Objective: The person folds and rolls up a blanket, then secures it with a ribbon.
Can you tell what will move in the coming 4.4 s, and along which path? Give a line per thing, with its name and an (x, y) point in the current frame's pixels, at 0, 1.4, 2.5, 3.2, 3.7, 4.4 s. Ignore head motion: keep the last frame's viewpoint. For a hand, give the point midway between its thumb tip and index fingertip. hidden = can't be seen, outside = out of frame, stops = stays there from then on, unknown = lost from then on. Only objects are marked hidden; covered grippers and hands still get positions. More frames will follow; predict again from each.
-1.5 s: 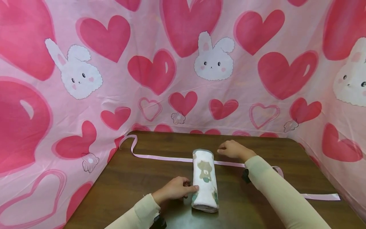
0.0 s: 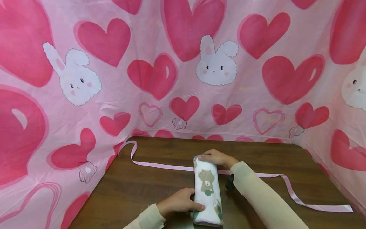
rolled white bear-print blanket: (207, 190) (208, 181) (212, 172) stops
left hand: (203, 207) (207, 203) (210, 194) stops
right hand: (200, 160) (203, 149) (205, 143) (208, 146) (208, 145) (208, 151)

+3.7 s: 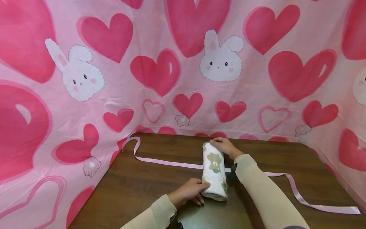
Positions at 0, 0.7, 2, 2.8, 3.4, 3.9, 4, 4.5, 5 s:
rolled white bear-print blanket: (214, 170) (214, 172) (215, 183) stops
pink satin ribbon: (227, 170) (227, 170) (227, 170) (227, 170) (237, 191) (238, 187) (238, 186) (232, 178) (230, 177)
left hand: (210, 189) (210, 190) (211, 206) (194, 182) (198, 175) (196, 179) (196, 178) (190, 174) (181, 168)
right hand: (211, 142) (211, 149) (211, 157) (229, 165) (230, 180) (234, 183) (235, 181) (234, 178) (244, 171)

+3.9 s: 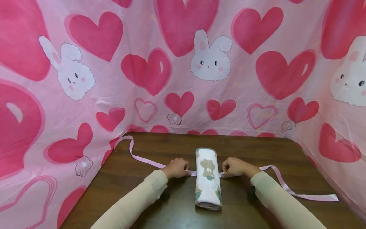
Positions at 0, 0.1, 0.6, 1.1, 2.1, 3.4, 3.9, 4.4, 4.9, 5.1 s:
pink satin ribbon: (221, 175) (221, 174) (218, 169) (217, 169) (214, 168) (207, 170) (210, 171) (216, 165) (206, 166) (203, 166)
left hand: (188, 175) (188, 174) (182, 170) (173, 165) (157, 161) (139, 135) (135, 133) (138, 136) stops
right hand: (225, 177) (225, 176) (224, 173) (234, 166) (259, 150) (249, 105) (216, 104) (188, 123) (177, 150) (176, 159)

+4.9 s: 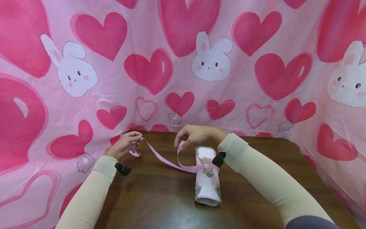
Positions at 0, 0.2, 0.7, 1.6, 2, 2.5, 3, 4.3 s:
pink satin ribbon: (208, 167) (204, 167) (201, 169) (197, 170) (200, 167) (205, 167) stops
left hand: (139, 137) (140, 137) (144, 139) (145, 140) (143, 140) (143, 137) (144, 132) (178, 101)
right hand: (178, 150) (176, 159) (172, 173) (184, 171) (200, 162) (214, 152) (215, 156) (215, 158)

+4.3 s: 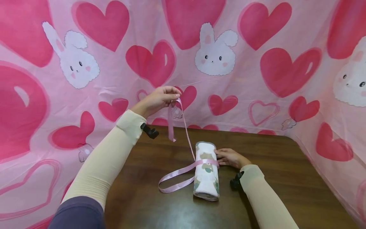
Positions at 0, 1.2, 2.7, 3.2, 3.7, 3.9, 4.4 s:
left hand: (180, 95) (235, 102) (228, 157) (190, 161) (183, 169) (186, 170) (191, 171)
right hand: (216, 153) (217, 153) (220, 155) (218, 158) (223, 171) (219, 172) (220, 178)

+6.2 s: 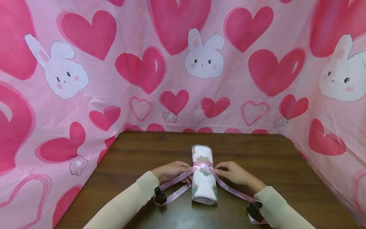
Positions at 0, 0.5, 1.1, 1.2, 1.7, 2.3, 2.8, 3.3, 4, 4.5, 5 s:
left hand: (192, 174) (196, 172) (198, 170) stops
right hand: (215, 173) (207, 174) (210, 182) (210, 182) (211, 182) (208, 172) (205, 169) (205, 164) (205, 162) (207, 161) (204, 164)

